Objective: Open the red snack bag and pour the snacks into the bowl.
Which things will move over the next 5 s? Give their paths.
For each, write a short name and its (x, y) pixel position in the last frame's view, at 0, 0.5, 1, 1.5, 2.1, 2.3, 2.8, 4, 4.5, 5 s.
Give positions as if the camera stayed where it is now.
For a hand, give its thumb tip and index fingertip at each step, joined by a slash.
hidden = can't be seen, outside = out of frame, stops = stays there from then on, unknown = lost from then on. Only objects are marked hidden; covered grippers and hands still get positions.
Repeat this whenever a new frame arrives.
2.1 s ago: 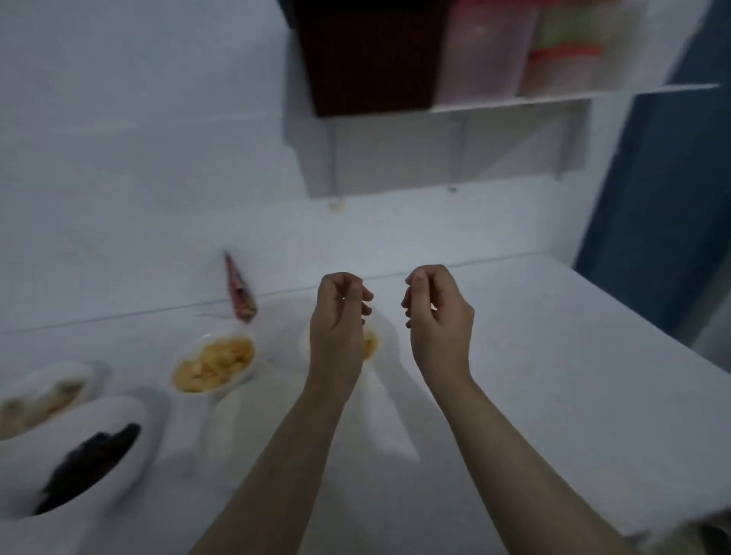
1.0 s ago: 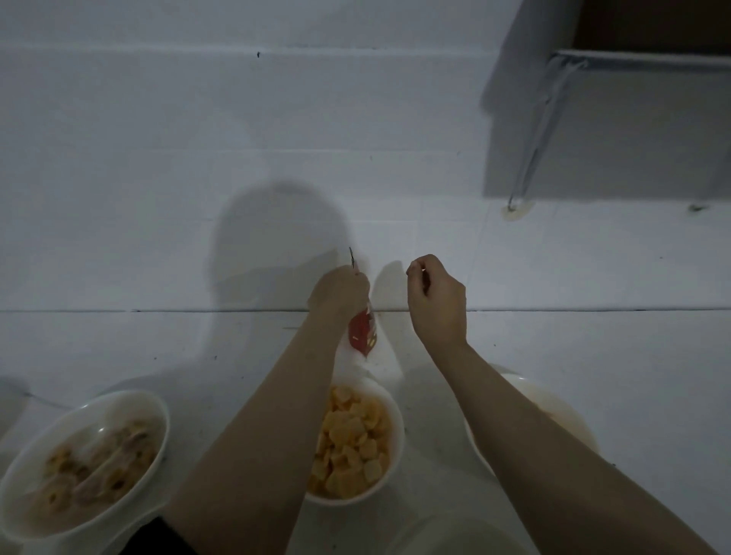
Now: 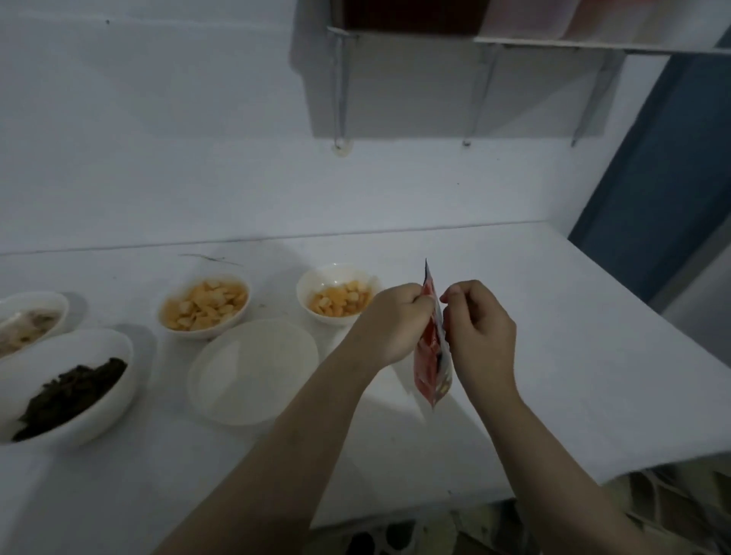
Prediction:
red snack bag: (432, 343) (469, 391) (474, 394) (476, 393) (473, 375) (475, 371) (492, 355) (474, 304) (466, 316) (377, 285)
left hand: (426, 295)/(423, 319) (488, 345)/(487, 373) (486, 337)/(491, 367) (485, 352)/(490, 373) (489, 328)/(486, 355) (482, 336)/(477, 357) (481, 334)/(468, 356) (432, 305)/(449, 305) (429, 302)/(453, 300) (328, 270)/(357, 269)
right hand: (459, 296)/(445, 309) (500, 344)/(490, 363) (496, 349)/(493, 374) (504, 355)/(522, 372) (497, 345)/(505, 368) (505, 345)/(527, 368) (526, 323)/(536, 349) (532, 306)/(544, 334) (537, 293)/(568, 317) (438, 277)/(448, 295)

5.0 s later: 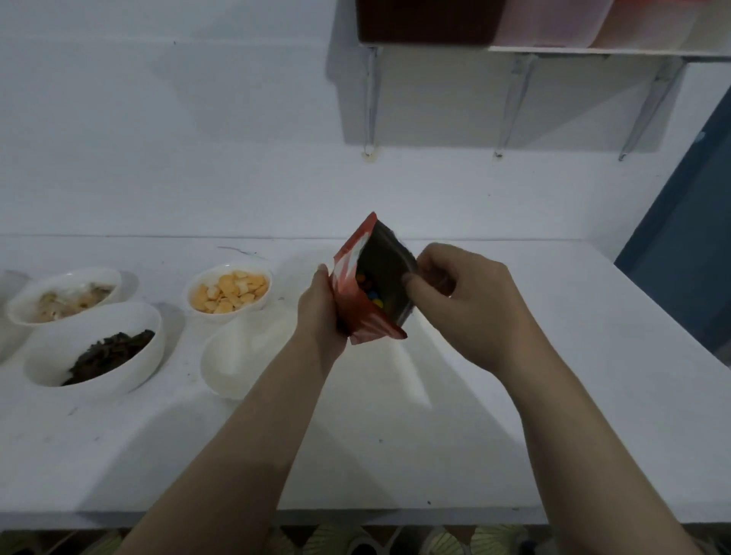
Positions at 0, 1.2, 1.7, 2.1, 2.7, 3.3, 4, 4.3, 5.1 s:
red snack bag: (371, 281) (205, 272) (203, 277) (199, 280) (202, 283) (194, 279) (195, 291) (222, 286) (226, 294)
left hand: (329, 265)/(359, 267) (173, 220)/(197, 247) (175, 211)/(179, 246) (167, 214)/(165, 249) (164, 220)/(159, 255) (149, 218)/(156, 249) (148, 243)/(167, 264) (181, 254)/(190, 245) (216, 256)/(222, 253)
right hand: (410, 273)/(420, 292) (233, 249)/(227, 256) (248, 277)/(242, 285) (249, 280)/(245, 288) (259, 290)/(255, 293) (253, 284)/(249, 289) (235, 282)/(225, 278) (267, 289)/(260, 282) (244, 280)/(251, 267)

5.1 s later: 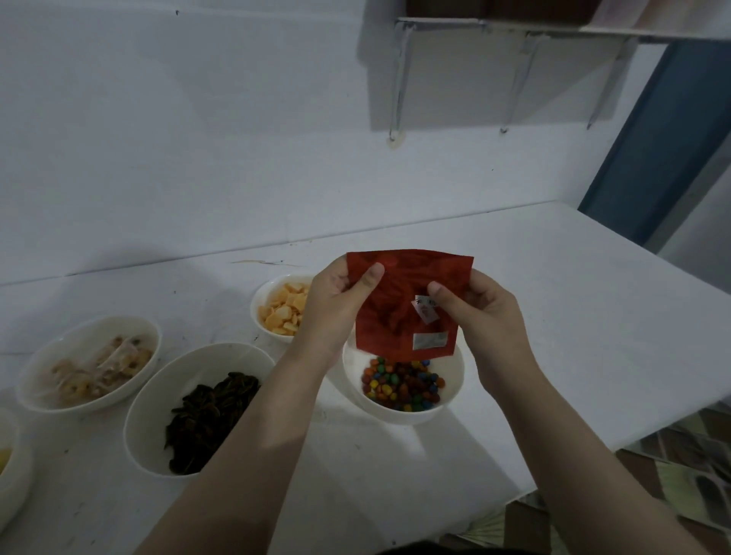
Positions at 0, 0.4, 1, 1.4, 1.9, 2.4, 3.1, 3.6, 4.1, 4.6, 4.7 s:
red snack bag: (408, 303) (414, 303) (416, 279) (422, 274) (403, 301) (369, 258) (677, 287) outside outside (701, 508) (701, 508)
left hand: (381, 264)/(385, 260) (390, 279)/(391, 263) (392, 301)/(394, 287) (386, 305)/(387, 293) (365, 255)/(380, 251) (320, 247)/(331, 242) (583, 279)/(587, 284) outside (683, 488)/(688, 492) (668, 495)/(674, 496) (704, 488)/(713, 492)
right hand: (432, 283)/(432, 268) (442, 264)/(432, 263) (453, 241)/(438, 244) (461, 232)/(447, 236) (421, 266)/(418, 268) (406, 298)/(405, 288) (729, 344)/(728, 326) outside outside (712, 539)/(701, 535) outside

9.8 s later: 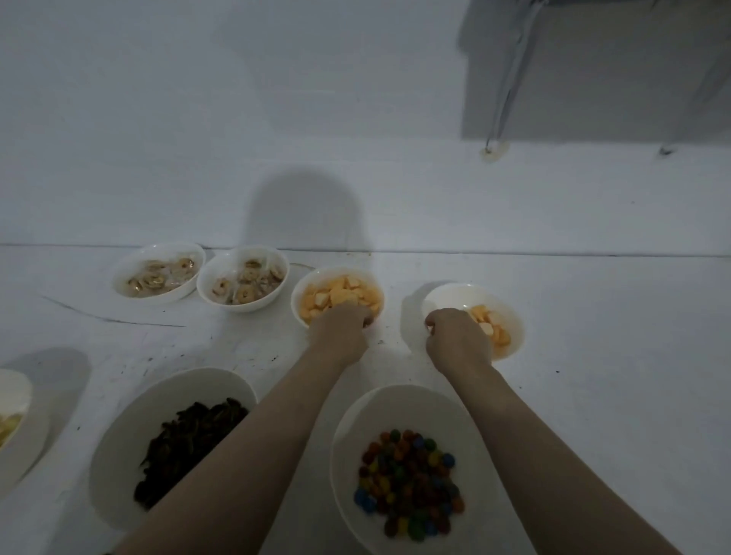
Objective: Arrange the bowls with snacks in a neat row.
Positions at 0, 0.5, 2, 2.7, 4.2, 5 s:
small white bowl full of orange crackers: (338, 299) (338, 277) stops
small white bowl with fewer orange crackers: (473, 320) (430, 285) stops
large white bowl of dark snacks: (177, 450) (177, 450) (181, 443) (265, 339) (232, 351) (228, 347)
large white candy bowl: (413, 471) (413, 471) (422, 457) (387, 351) (333, 369) (333, 369)
large white bowl of yellow snack sticks: (14, 429) (14, 429) (14, 429) (14, 429) (50, 382) (144, 336)
left hand: (354, 327)/(370, 321) (345, 303)/(360, 293) (263, 454)/(236, 465) (295, 365)/(294, 390) (95, 390)/(106, 353) (157, 365)/(186, 337)
right hand: (447, 336)/(431, 331) (418, 308)/(398, 291) (336, 459)/(353, 435) (358, 392)/(353, 365) (161, 377)/(172, 345) (211, 376)/(211, 347)

